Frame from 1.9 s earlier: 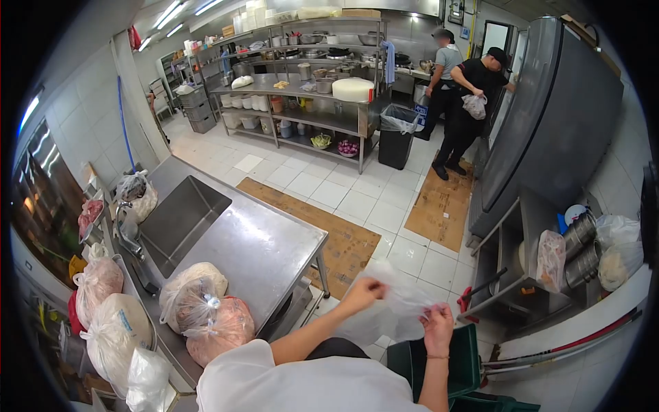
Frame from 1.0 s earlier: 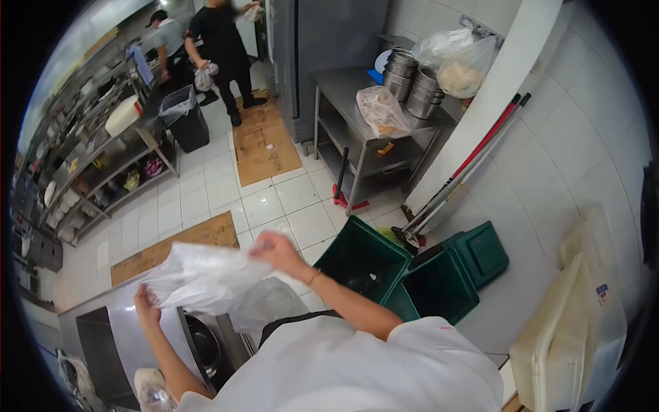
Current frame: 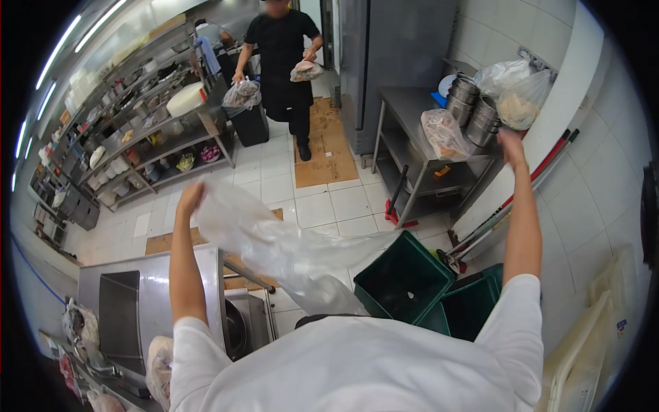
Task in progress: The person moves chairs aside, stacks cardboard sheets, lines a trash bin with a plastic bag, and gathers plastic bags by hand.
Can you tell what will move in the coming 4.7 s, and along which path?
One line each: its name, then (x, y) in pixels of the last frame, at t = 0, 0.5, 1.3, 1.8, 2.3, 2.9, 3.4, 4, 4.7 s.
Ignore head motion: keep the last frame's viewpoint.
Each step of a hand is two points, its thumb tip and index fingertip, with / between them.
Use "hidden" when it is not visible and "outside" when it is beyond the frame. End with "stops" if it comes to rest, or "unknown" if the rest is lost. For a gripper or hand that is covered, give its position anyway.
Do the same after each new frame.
large clear plastic bag: (288, 252) (294, 254) (372, 228) (435, 140) (412, 235) (425, 230) (418, 247) (488, 214) (511, 174)
left hand: (203, 178)/(202, 194) (302, 208)/(326, 228) (228, 131)/(240, 135) (232, 44)/(241, 55) (314, 212)/(315, 219) (301, 115)/(303, 129) (319, 249)/(317, 249) (378, 194)/(379, 186) (398, 66)/(406, 80)
right hand: (499, 125)/(497, 130) (337, 242)/(339, 224) (480, 233)/(475, 234) (555, 164)/(551, 173) (467, 285)/(462, 285) (534, 259)/(532, 265) (438, 326)/(441, 325) (520, 289)/(539, 289) (632, 201)/(625, 208)

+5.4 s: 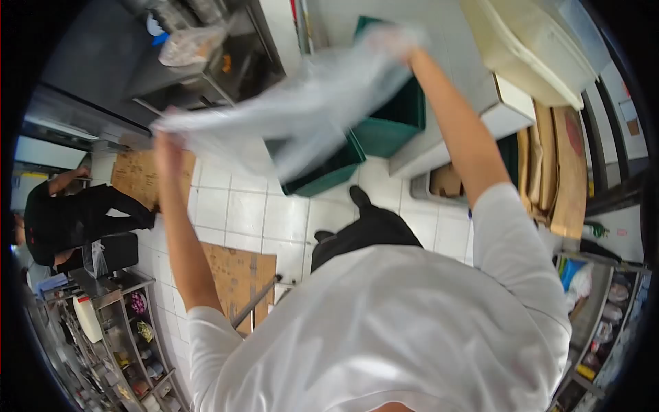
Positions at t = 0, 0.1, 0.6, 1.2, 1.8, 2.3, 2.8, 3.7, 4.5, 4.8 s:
large clear plastic bag: (299, 108) (276, 94) (297, 123) (326, 196) (338, 286) (387, 265) (425, 193) (278, 245) (373, 233) (363, 212)
green trash bin: (317, 163) (317, 163) (317, 163) (317, 163) (317, 163) (317, 163) (317, 163) (311, 142) (359, 220) (358, 230)
left hand: (162, 123)/(169, 111) (132, 119)/(140, 100) (176, 213)/(186, 190) (261, 164)/(209, 171) (288, 349)/(262, 339) (333, 279)/(303, 279) (459, 226)/(447, 204) (267, 290)/(264, 272) (336, 222)/(347, 225) (361, 231)/(345, 234)
right hand: (377, 45)/(372, 40) (383, 3)/outside (413, 184)/(403, 157) (375, 281)/(358, 278) (330, 156)/(314, 154) (417, 274)/(362, 178) (488, 89)/(478, 71) (342, 164)/(342, 168) (407, 226)/(402, 232) (382, 201)/(373, 190)

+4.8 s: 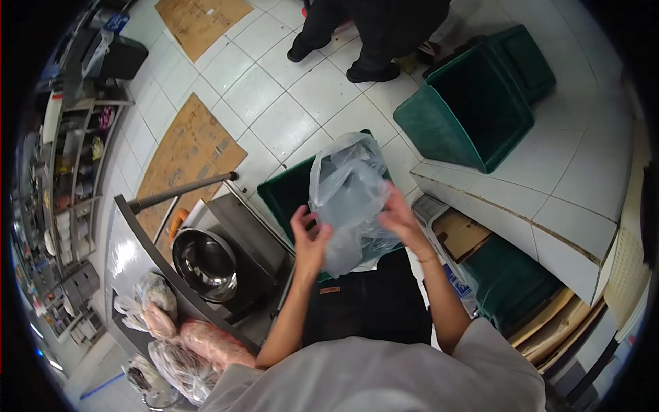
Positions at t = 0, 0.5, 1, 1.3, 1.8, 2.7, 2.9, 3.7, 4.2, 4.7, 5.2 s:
large clear plastic bag: (350, 201) (306, 217) (287, 207) (322, 196) (339, 215) (339, 214) (338, 211) (338, 218) (336, 234) (358, 297) (364, 390)
green trash bin: (324, 204) (324, 204) (324, 204) (324, 204) (324, 204) (324, 204) (324, 204) (339, 213) (335, 230) (357, 288) (367, 343)
left hand: (327, 221)/(309, 206) (245, 218)/(243, 217) (222, 218)/(217, 207) (227, 174)/(230, 179) (278, 209)/(281, 213) (293, 276)/(299, 273) (302, 253)/(307, 251) (306, 249)/(293, 249) (304, 279)/(297, 271) (335, 326)/(327, 321) (370, 394)/(358, 388)
right hand: (384, 211)/(384, 186) (358, 218)/(355, 200) (343, 191)/(334, 187) (424, 117)/(410, 100) (414, 180)/(416, 178) (433, 246)/(426, 242) (427, 224)/(423, 222) (390, 220)/(392, 200) (400, 227)/(398, 213) (403, 272)/(407, 258) outside

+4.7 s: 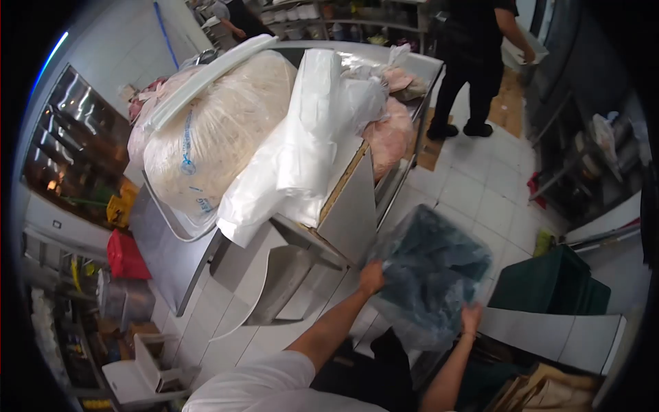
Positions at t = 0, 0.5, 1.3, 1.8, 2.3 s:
large clear plastic bag: (430, 276) (362, 319) (322, 405) stops
green trash bin: (432, 273) (389, 307) stops
white roll of plastic bags: (312, 118) (318, 104) (433, 212) (340, 132) (363, 204)
flat pack of white plastic bags: (211, 80) (211, 80) (221, 40) (275, 125) (299, 201)
loose roll of translucent plastic bags: (259, 187) (259, 187) (259, 187) (259, 187) (281, 261)
left hand: (379, 272)/(381, 261) (315, 344)/(318, 324) (196, 80)/(202, 58) (244, 188)/(227, 162) (275, 292)/(264, 239)
right hand: (466, 302)/(476, 298) (255, 130)/(304, 106) (352, 307)/(369, 275) (260, 172)/(263, 156) (271, 310)/(298, 250)

